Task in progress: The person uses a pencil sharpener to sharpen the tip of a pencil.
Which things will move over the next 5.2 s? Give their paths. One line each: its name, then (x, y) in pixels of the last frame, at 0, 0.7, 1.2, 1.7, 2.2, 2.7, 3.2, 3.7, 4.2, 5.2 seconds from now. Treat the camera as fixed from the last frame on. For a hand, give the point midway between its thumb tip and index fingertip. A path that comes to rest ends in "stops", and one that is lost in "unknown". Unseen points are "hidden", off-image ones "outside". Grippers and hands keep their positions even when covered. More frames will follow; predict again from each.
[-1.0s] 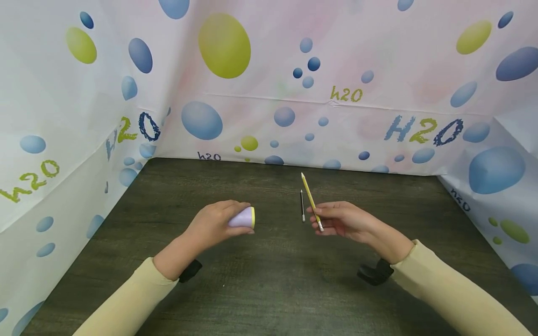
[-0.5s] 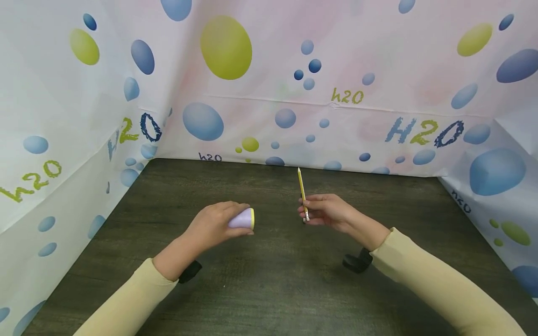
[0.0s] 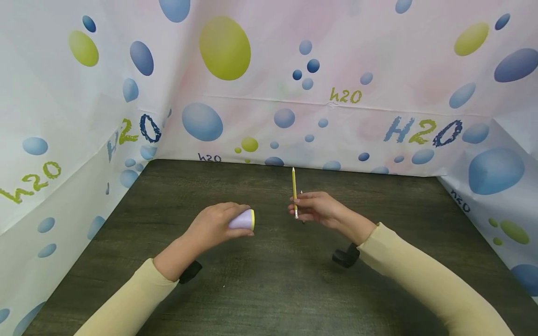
yellow pencil: (295, 193) (281, 191) (276, 193) (273, 199) (272, 203) stops
lavender pencil sharpener with yellow top: (241, 220) (241, 220) (241, 221) (241, 221) (240, 221) (239, 219) (239, 220) (237, 219) (234, 213) (236, 205)
left hand: (249, 222) (248, 223) (248, 223) (248, 223) (247, 222) (247, 222) (246, 223) (244, 221) (242, 215) (242, 206)
right hand: (292, 200) (282, 198) (275, 198) (272, 203) (270, 206) (270, 207) (270, 209) (269, 209) (270, 222) (271, 230)

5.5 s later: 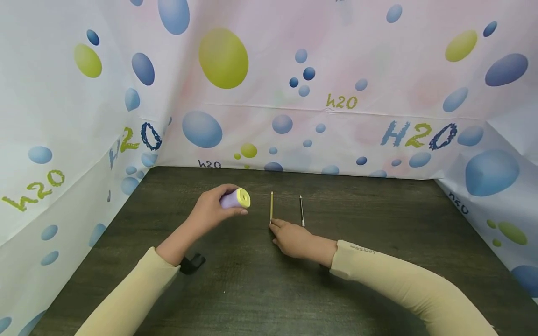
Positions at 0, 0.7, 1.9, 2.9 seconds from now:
lavender pencil sharpener with yellow top: (235, 199) (233, 177) (240, 186) (244, 192)
left hand: (240, 200) (234, 175) (239, 183) (242, 189)

